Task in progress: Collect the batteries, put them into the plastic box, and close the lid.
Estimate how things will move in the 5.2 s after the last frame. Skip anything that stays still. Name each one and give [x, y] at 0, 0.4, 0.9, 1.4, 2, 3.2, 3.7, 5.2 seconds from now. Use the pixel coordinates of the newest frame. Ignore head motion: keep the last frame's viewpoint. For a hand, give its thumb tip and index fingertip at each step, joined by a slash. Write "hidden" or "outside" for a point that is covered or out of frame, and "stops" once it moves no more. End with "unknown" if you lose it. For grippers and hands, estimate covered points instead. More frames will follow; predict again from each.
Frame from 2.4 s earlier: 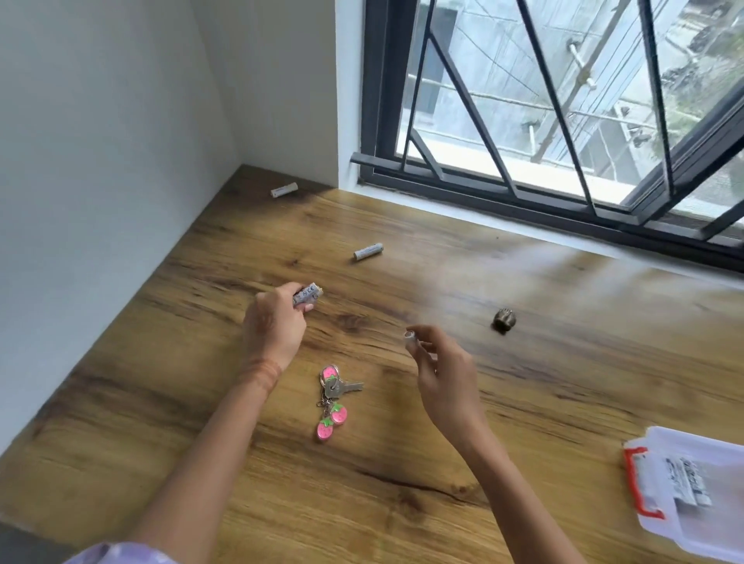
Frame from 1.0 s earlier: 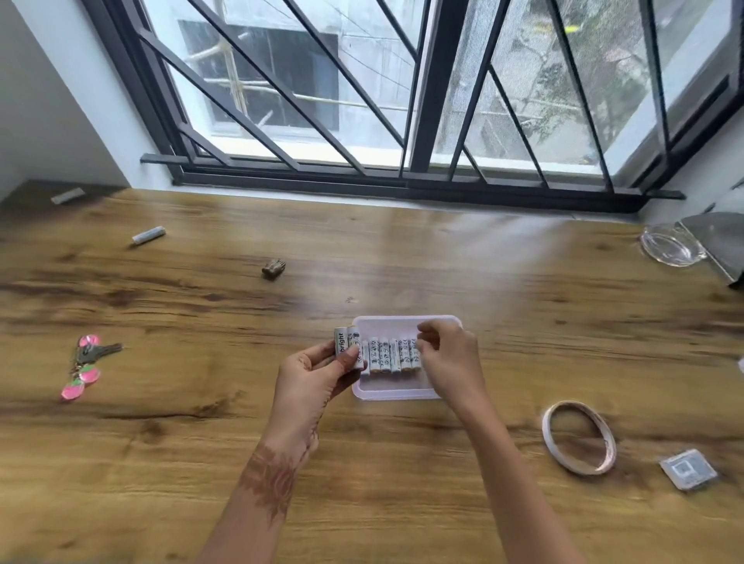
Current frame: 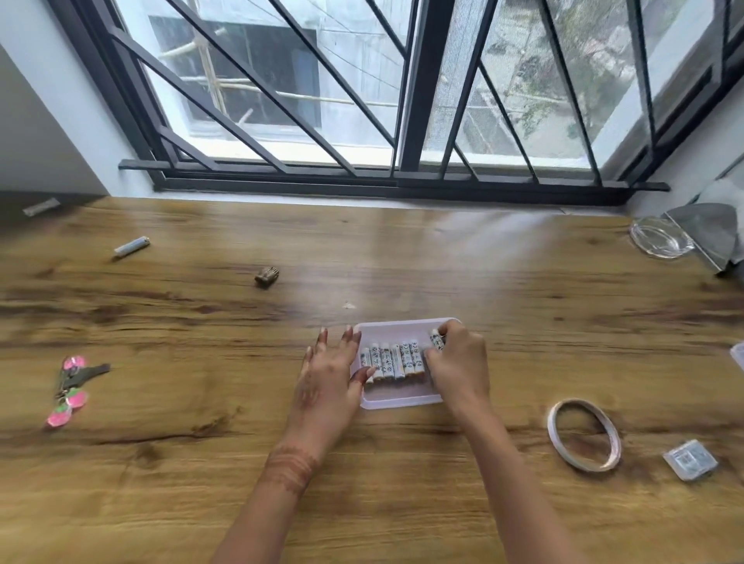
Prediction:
white battery: [437, 340] [433, 350] [428, 364] [425, 358] [440, 357] stops
white battery: [131, 247] [131, 247] [131, 247] [131, 247] [131, 247] [122, 252] [167, 289] [419, 376]
white battery: [41, 207] [41, 207] [41, 207] [41, 207] [41, 207] [49, 206] [167, 296] [383, 397]
left hand: [371, 357]/[355, 311] [372, 358]/[354, 313] [371, 358]/[353, 314] [361, 358]/[340, 317] [135, 307]/[124, 279] [34, 202]/[36, 209] [160, 300]/[157, 280] [392, 407]/[361, 328]
right hand: [431, 345]/[437, 335] [449, 357]/[433, 355] [457, 365]/[439, 369] [425, 354]/[427, 349] [154, 281]/[165, 283] [113, 252]/[116, 245] [155, 284]/[164, 280] [424, 382]/[409, 370]

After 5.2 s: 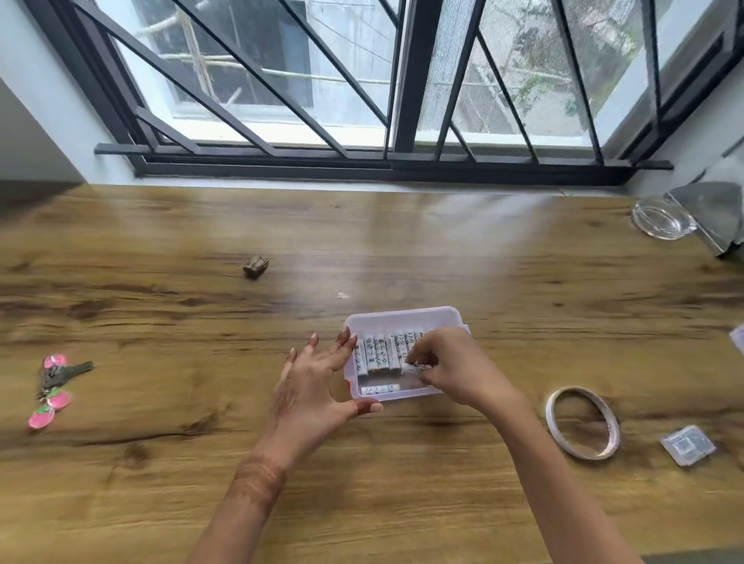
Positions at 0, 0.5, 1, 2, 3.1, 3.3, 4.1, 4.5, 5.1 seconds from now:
white battery: [415, 367] [372, 380] [376, 380] [376, 380] [376, 380] [376, 380] [376, 380] hidden hidden
clear plastic lid: [738, 338] [738, 338] [738, 338] [738, 338] outside outside [433, 320] [415, 344] [418, 352]
left hand: [388, 401]/[354, 320] [386, 403]/[357, 323] [386, 402]/[355, 323] [538, 392]/[517, 332] [671, 357]/[635, 313] [629, 329]/[597, 285] [365, 319]/[353, 319] [357, 346]/[342, 348] [368, 355]/[350, 326]
right hand: [421, 374]/[405, 361] [390, 368]/[373, 368] [401, 362]/[389, 359] [596, 376]/[600, 376] outside outside [458, 297]/[470, 270] [451, 316]/[455, 290] [463, 314]/[456, 304]

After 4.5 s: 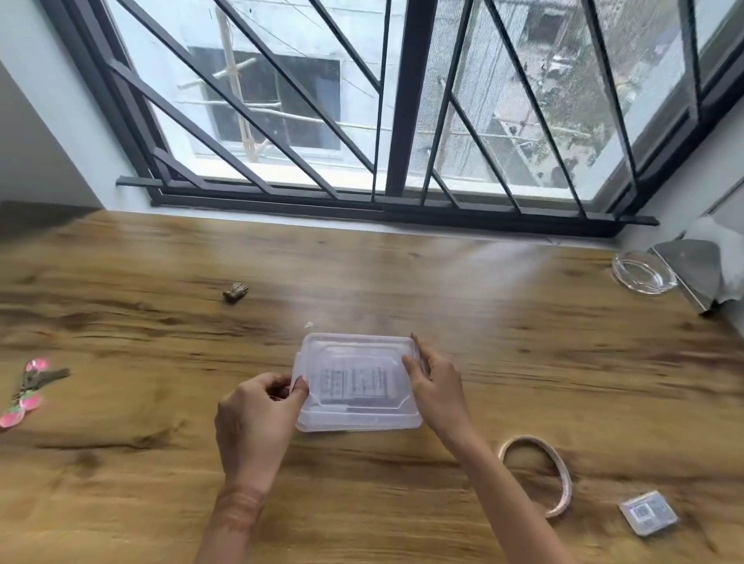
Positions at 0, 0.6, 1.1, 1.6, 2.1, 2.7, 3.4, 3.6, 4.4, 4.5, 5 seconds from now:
clear plastic lid: [358, 376] [362, 384] [377, 384] [381, 385] [375, 389] [363, 382] [355, 380] stops
left hand: [304, 373]/[292, 375] [316, 383]/[302, 354] [406, 389]/[385, 338] [405, 390]/[382, 339] [404, 390]/[384, 339] [335, 382]/[280, 344] [315, 412]/[294, 377] [316, 414]/[298, 374] [308, 405]/[295, 365] stops
right hand: [405, 353]/[414, 327] [414, 351]/[415, 341] [427, 409]/[416, 390] [440, 410]/[437, 381] [423, 424]/[429, 380] [368, 390]/[362, 349] [331, 369]/[333, 331] [332, 370]/[335, 333] [332, 369]/[335, 335] [331, 370]/[337, 334] [390, 388]/[425, 357]

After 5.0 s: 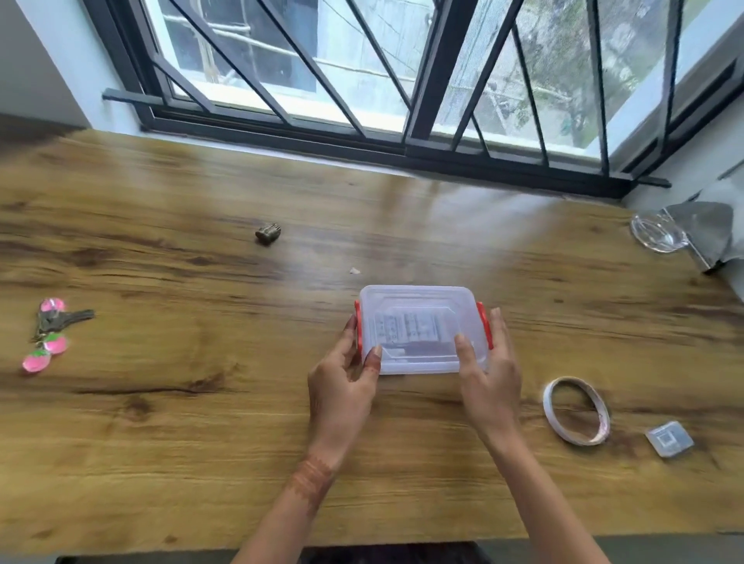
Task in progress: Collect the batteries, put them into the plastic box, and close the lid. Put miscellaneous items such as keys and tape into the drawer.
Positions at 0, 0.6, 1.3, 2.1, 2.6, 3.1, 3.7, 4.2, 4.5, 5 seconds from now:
clear plastic box with red latches: [420, 333] [497, 316] outside outside outside [733, 296] stops
clear plastic lid: [420, 326] [504, 305] outside outside outside outside stops
left hand: [381, 351]/[356, 310] [450, 311]/[442, 270] [725, 273]/outside [715, 269]/[742, 263] [728, 260]/[735, 259] outside [615, 390]/[624, 383] outside outside [40, 561]/[147, 529]
right hand: [457, 332]/[488, 303] [532, 336]/[571, 306] outside outside outside outside [700, 426]/outside outside outside [291, 536]/[246, 527]

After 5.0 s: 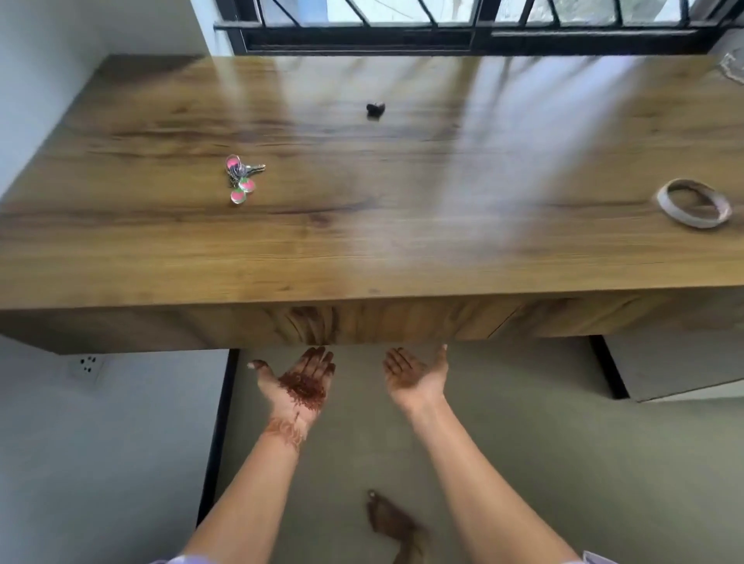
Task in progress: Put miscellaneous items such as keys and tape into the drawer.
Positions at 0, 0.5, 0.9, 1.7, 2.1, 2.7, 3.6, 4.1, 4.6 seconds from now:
left hand: [258, 355]/[318, 351] [244, 362]/[305, 348] [249, 404]/[306, 394] [320, 392]/[292, 325] [306, 493]/[290, 407] outside/[280, 515] [291, 335]/[244, 273] [266, 171]/[247, 134] [252, 177]/[254, 167]
right hand: [438, 342]/[393, 352] [442, 343]/[393, 354] [426, 384]/[388, 390] [354, 403]/[384, 339] [358, 475]/[390, 405] outside/[399, 513] [319, 347]/[355, 294] [347, 135]/[365, 101] [369, 126]/[369, 130]

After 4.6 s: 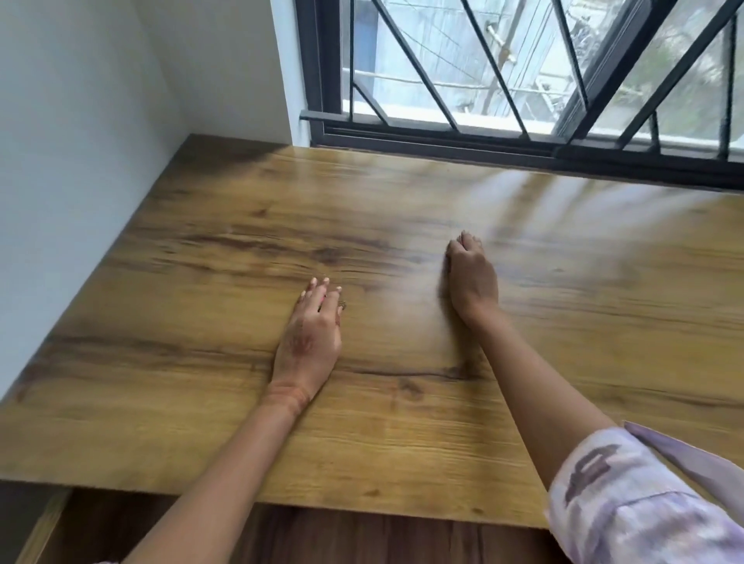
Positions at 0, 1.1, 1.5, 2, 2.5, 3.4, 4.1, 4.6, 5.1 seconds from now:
keys with pink strawberry keychain: [331, 306] [418, 530] outside outside outside stops
small dark hair clip: [463, 240] outside outside hidden hidden hidden hidden outside outside
left hand: [332, 311]/[333, 293] outside outside outside/[559, 554] outside outside outside/[591, 513] outside/[264, 561] outside/[235, 561]
right hand: [459, 256]/[455, 255] outside outside outside outside outside outside/[727, 519] outside outside

